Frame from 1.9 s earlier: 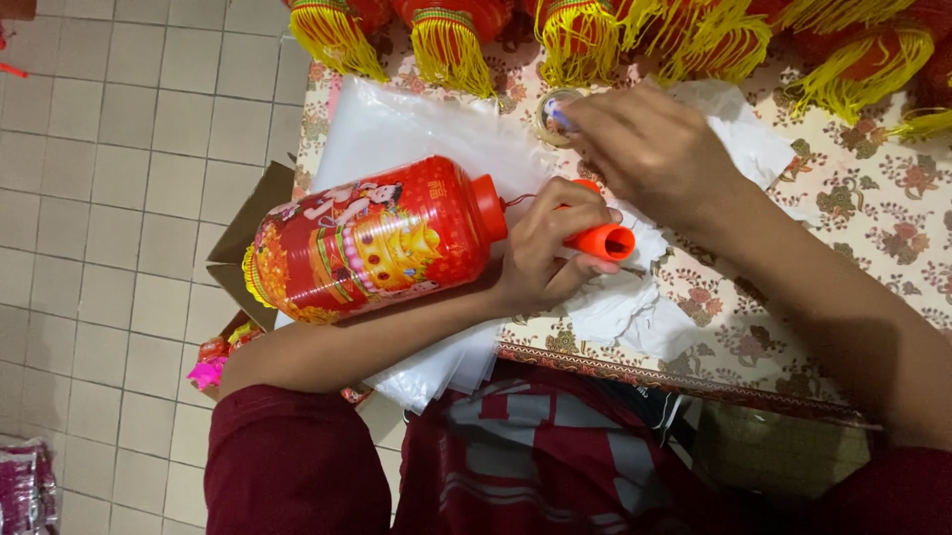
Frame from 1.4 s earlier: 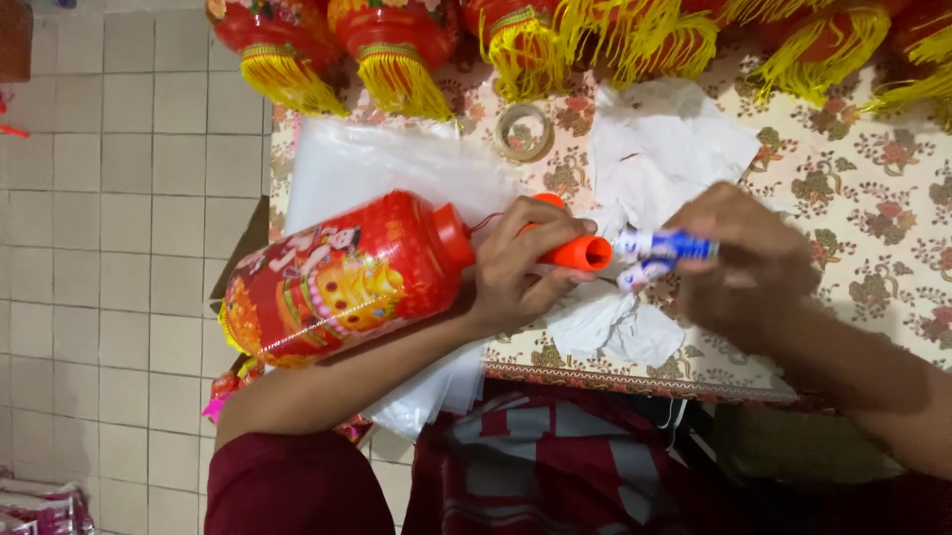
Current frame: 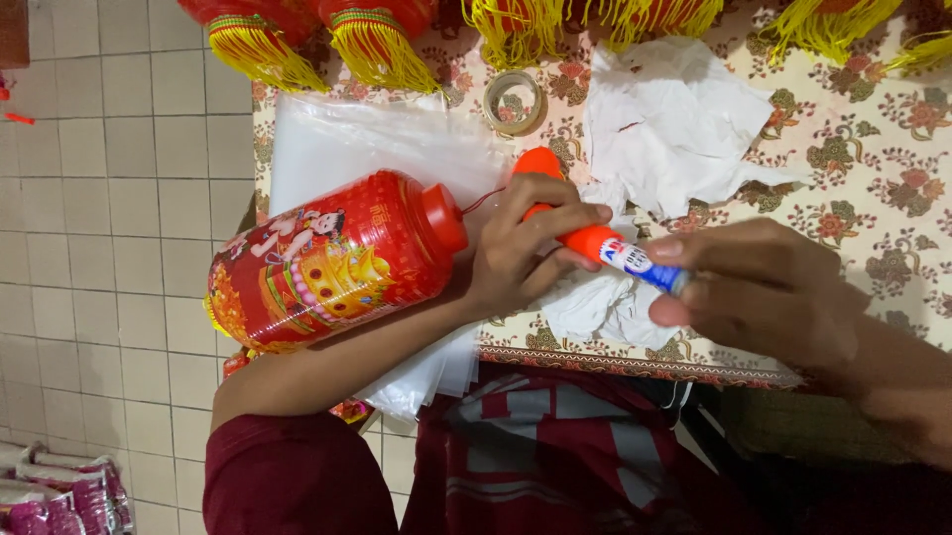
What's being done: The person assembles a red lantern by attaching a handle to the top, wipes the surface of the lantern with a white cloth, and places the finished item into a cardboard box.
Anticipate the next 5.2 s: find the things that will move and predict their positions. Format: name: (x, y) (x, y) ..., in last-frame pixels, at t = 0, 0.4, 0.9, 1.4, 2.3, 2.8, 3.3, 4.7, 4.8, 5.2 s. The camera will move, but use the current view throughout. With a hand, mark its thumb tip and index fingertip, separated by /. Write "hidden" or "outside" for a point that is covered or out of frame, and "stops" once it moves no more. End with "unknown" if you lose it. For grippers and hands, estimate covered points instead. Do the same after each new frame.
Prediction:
orange handle stem with round end: (538, 181) (531, 191) (536, 186) (560, 214) (553, 214) (554, 208) (555, 208) (559, 214) (548, 205) (557, 214)
orange handle battery tube: (585, 239) (569, 247) (637, 191) (659, 166) (659, 213) (656, 213) (660, 213) (651, 213) (655, 217) (647, 208)
blue and white battery: (644, 266) (582, 256) (691, 157) (606, 187) hidden hidden hidden hidden hidden hidden
left hand: (588, 257)/(598, 207) (571, 259)/(549, 208) (572, 237)/(567, 173) (592, 229)/(585, 182) (603, 238)/(604, 205) (592, 229)/(599, 195) (586, 229)/(597, 195) (580, 228)/(589, 191) (584, 232)/(595, 196) (578, 228)/(586, 190)
right hand: (656, 315)/(681, 287) (591, 269)/(595, 194) (722, 209)/(669, 164) (643, 177)/(628, 153) (638, 231)/(649, 191) (645, 234)/(643, 192) (646, 239)/(643, 195) (643, 243)/(637, 176) (644, 240)/(627, 174) (624, 235)/(663, 195)

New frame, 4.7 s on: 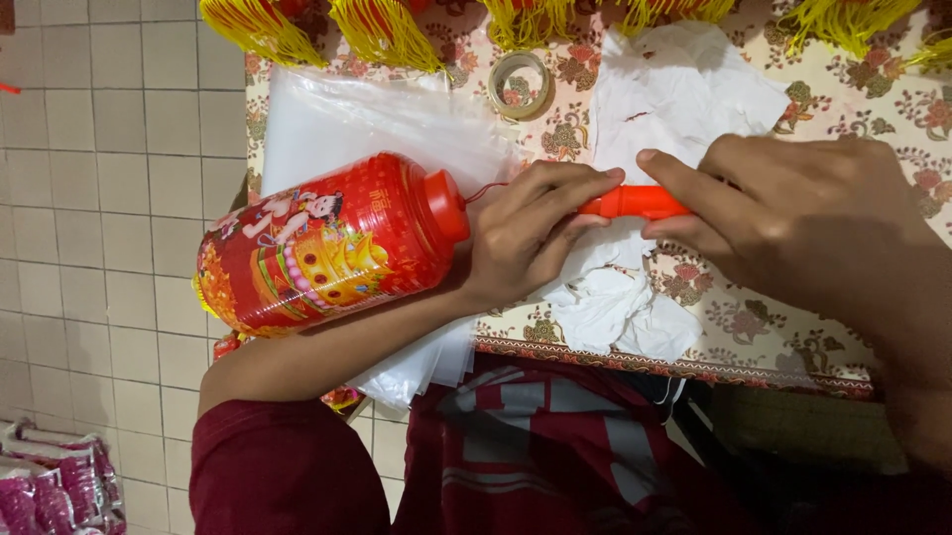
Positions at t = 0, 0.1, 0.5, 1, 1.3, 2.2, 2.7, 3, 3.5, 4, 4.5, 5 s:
red printed lantern: (327, 244) (329, 244) (327, 249) (327, 254) (327, 253) (329, 249) (327, 251) (324, 249) (329, 244) (337, 243) (347, 240) (315, 252)
orange handle stem with round end: (577, 199) (567, 190) (574, 199) (568, 199) (566, 198) (555, 187) (552, 189) (549, 187) (544, 188) (542, 185) (544, 190) (551, 184)
orange handle battery tube: (669, 202) (674, 207) (667, 196) (665, 206) (665, 212) (684, 218) (684, 216) (687, 212) (691, 202) (701, 188) (690, 201) (657, 203)
left hand: (598, 214)/(610, 177) (602, 219)/(616, 182) (596, 215)/(606, 176) (597, 221)/(607, 184) (597, 222)/(610, 187) (612, 241)/(624, 204) (618, 243)/(622, 203) (625, 241)/(621, 202) (628, 231)/(626, 198) (628, 228)/(630, 191) (624, 233)/(627, 199) (598, 217)/(603, 178)
right hand: (659, 233)/(657, 163) (660, 230)/(646, 161) (642, 223)/(684, 183) (642, 245)/(667, 190) (643, 229)/(673, 199) (665, 226)/(633, 233) (662, 226)/(649, 230) (662, 219)/(646, 231) (653, 217)/(670, 225) (663, 194)/(677, 208) (665, 206)/(668, 209) (643, 205)/(613, 208)

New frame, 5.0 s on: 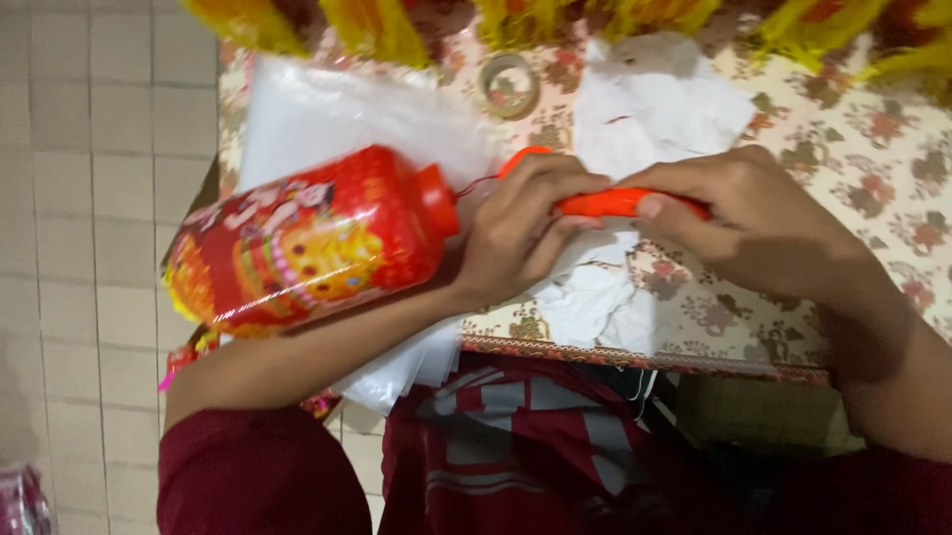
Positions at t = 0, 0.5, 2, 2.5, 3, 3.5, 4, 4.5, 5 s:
red printed lantern: (306, 241) (321, 235) (325, 240) (324, 241) (322, 241) (325, 244) (330, 242) (334, 245) (339, 250)
orange handle stem with round end: (547, 181) (547, 202) (555, 206) (568, 208) (544, 212) (550, 203) (558, 206) (561, 197) (556, 194)
orange handle battery tube: (647, 204) (633, 214) (656, 194) (658, 195) (667, 192) (668, 202) (708, 168) (590, 91) (660, 113)
blue and white battery: hidden hidden hidden hidden (610, 199) (617, 193) (635, 175) (539, 87) (528, 81)
left hand: (592, 215)/(598, 178) (594, 222)/(586, 194) (607, 211)/(598, 177) (613, 213)/(607, 186) (589, 199)/(584, 190) (587, 198)/(593, 182) (605, 211)/(590, 187) (613, 241)/(600, 215) (589, 222)/(605, 189)
right hand: (635, 205)/(604, 208) (631, 233)/(625, 184) (637, 200)/(650, 176) (630, 210)/(641, 172) (658, 179)/(677, 180) (630, 223)/(623, 173) (680, 165)/(668, 147) (556, 88)/(561, 65) (663, 109)/(621, 99)

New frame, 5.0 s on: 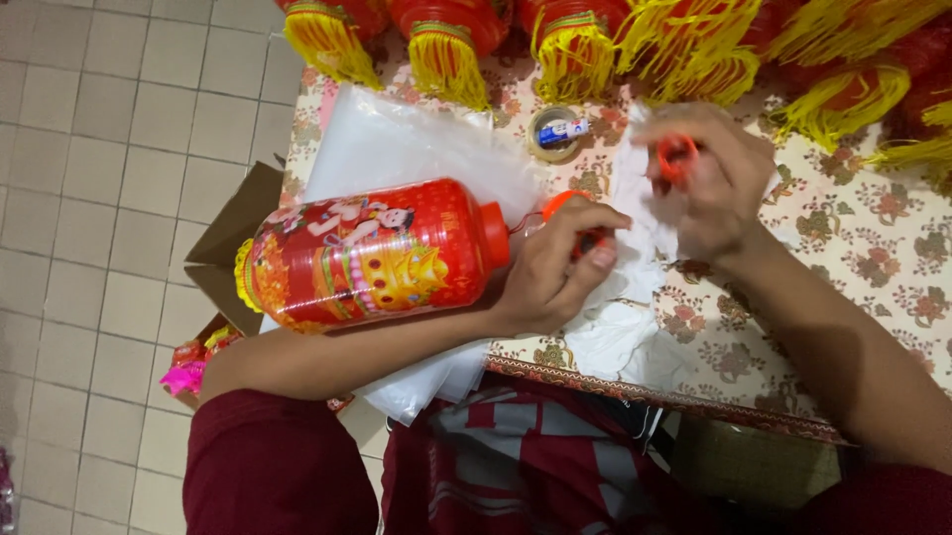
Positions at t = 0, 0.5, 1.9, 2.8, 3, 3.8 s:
orange handle battery tube: (674, 158) (684, 165) (607, 107) (708, 230) (711, 228) (694, 252)
left hand: (605, 249)/(620, 221) (630, 267)/(631, 270) (629, 266)/(634, 268) (645, 253)/(653, 205) (641, 255)/(648, 202) (637, 265)/(648, 233)
right hand: (677, 155)/(639, 142) (669, 160)/(650, 160) (578, 108)/(590, 83) (695, 256)/(686, 210) (680, 257)/(685, 229) (681, 276)/(677, 220)

